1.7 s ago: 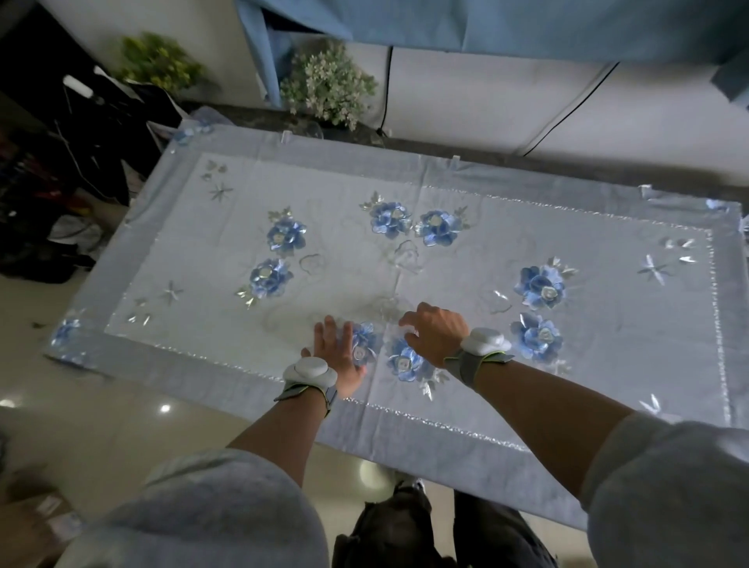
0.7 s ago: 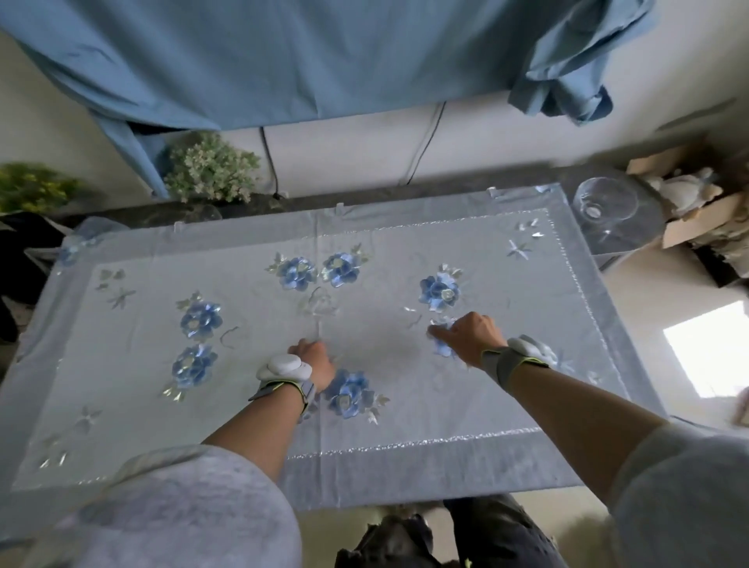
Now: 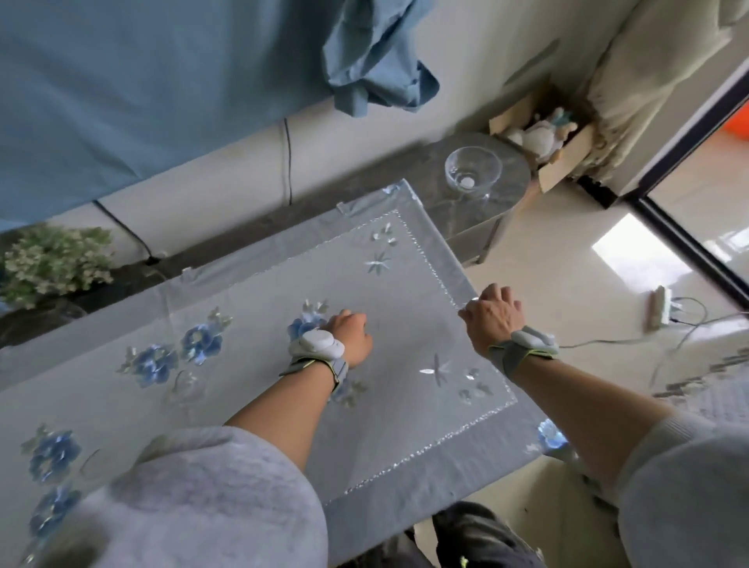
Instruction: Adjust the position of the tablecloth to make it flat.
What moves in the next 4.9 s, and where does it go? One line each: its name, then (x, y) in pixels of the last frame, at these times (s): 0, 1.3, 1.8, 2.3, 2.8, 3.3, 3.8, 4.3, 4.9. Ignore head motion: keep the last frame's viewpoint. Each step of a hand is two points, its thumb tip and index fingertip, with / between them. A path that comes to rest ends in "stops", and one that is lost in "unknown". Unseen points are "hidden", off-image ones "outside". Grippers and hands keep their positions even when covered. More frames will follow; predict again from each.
clear plastic tablecloth clip: (472, 302) (491, 323) (493, 319) (496, 318) (489, 324) (485, 327) (470, 311) (490, 307) (490, 307)
left hand: (369, 329)/(366, 323) (479, 272)/(458, 282) (477, 271)/(458, 280) (478, 270)/(459, 280) (476, 269)/(458, 280) (476, 269)/(458, 280) (452, 255)/(437, 266) (389, 263)/(387, 268) (204, 378)/(208, 383)
right hand: (467, 308)/(474, 312) (502, 307)/(502, 309) (505, 303)/(504, 304) (505, 302)/(504, 307) (503, 308)/(501, 320) (495, 311)/(492, 318) (475, 301)/(475, 317) (457, 310)/(455, 304) (329, 356)/(327, 346)

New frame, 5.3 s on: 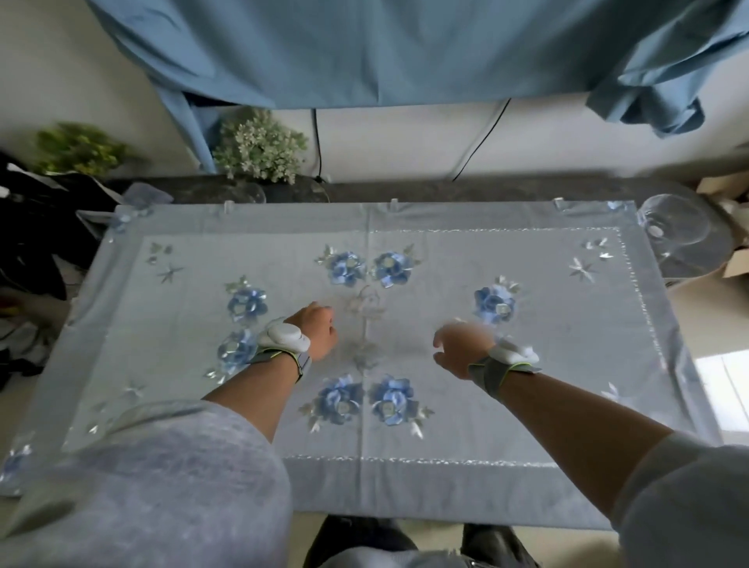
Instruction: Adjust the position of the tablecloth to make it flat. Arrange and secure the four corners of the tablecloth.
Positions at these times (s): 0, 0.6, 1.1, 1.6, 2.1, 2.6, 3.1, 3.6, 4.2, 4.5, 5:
clear plastic tablecloth clip: (365, 354) (371, 351) (408, 353) (541, 436) (596, 485) (622, 512) (652, 549) (620, 540) (622, 554) (615, 540) (620, 540)
left hand: (329, 325)/(326, 323) (318, 376)/(306, 321) unknown
right hand: (437, 351)/(434, 341) (375, 343)/(390, 344) (414, 357)/(419, 353) (548, 437)/(531, 430) (596, 491)/(602, 487) (626, 507)/(641, 503) (651, 550)/outside (633, 556)/(617, 554) (619, 558)/outside (613, 541)/(611, 559) (626, 544)/(619, 559)

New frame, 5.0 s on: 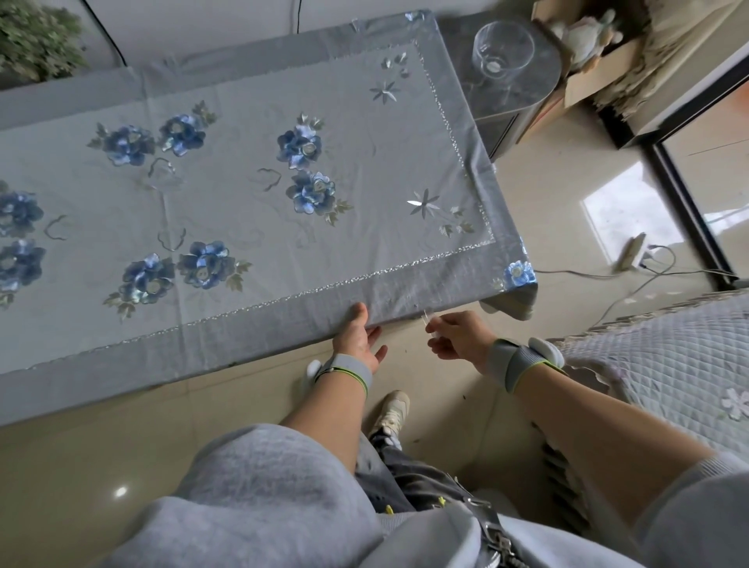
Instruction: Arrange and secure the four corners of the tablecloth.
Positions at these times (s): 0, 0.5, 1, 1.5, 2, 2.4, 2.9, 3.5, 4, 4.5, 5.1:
clear plastic tablecloth clip: (426, 317) (422, 309) (423, 307) (423, 305) stops
left hand: (367, 301)/(372, 311) (368, 302)/(374, 309) (369, 301)/(374, 311) (369, 302)/(375, 312) (369, 302)/(374, 313) (369, 301)/(373, 314) (369, 302)/(372, 313) (361, 323)/(366, 342) (200, 289)/(206, 306) (72, 254)/(82, 263) (78, 265)/(50, 235)
right hand: (433, 319)/(428, 333) (431, 308)/(425, 321) (430, 308)/(423, 325) (428, 304)/(427, 322) (426, 299)/(429, 318) (427, 296)/(422, 320) (426, 295)/(422, 320) (421, 296)/(431, 316) (287, 226)/(308, 217) (166, 193)/(193, 194) (152, 180)/(145, 169)

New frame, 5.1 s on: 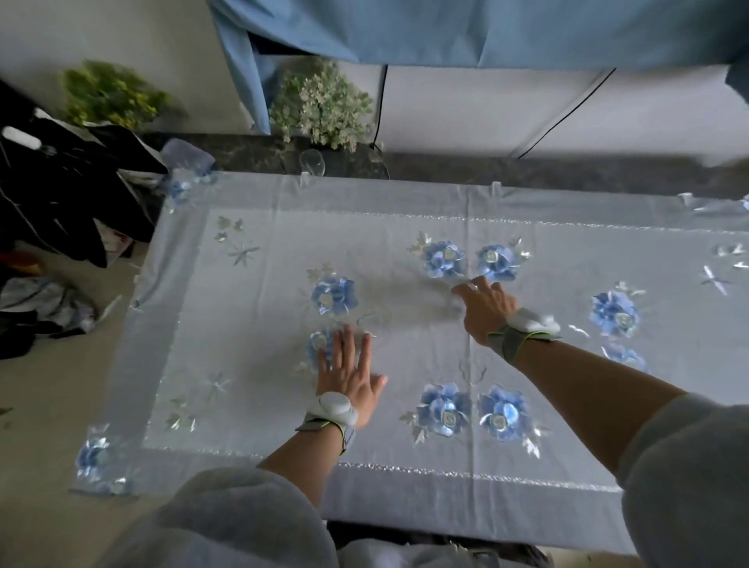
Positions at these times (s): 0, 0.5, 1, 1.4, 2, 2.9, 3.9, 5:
clear plastic tablecloth clip: (466, 288) (467, 323) (431, 417) (382, 457) (229, 517) (218, 504) (211, 499) (210, 494)
left hand: (384, 372)/(362, 331) (382, 374)/(363, 331) (325, 439)/(318, 427) (239, 490)/(241, 497) (169, 468)/(173, 494) (168, 472)/(181, 468) (174, 467)/(186, 464) (174, 467)/(186, 467)
right hand: (470, 311)/(457, 292) (450, 328)/(469, 324) (428, 429)/(422, 435) (370, 472)/(389, 470) (226, 538)/(218, 559) (213, 531)/(190, 533) (203, 520)/(184, 527) (202, 499)/(182, 528)

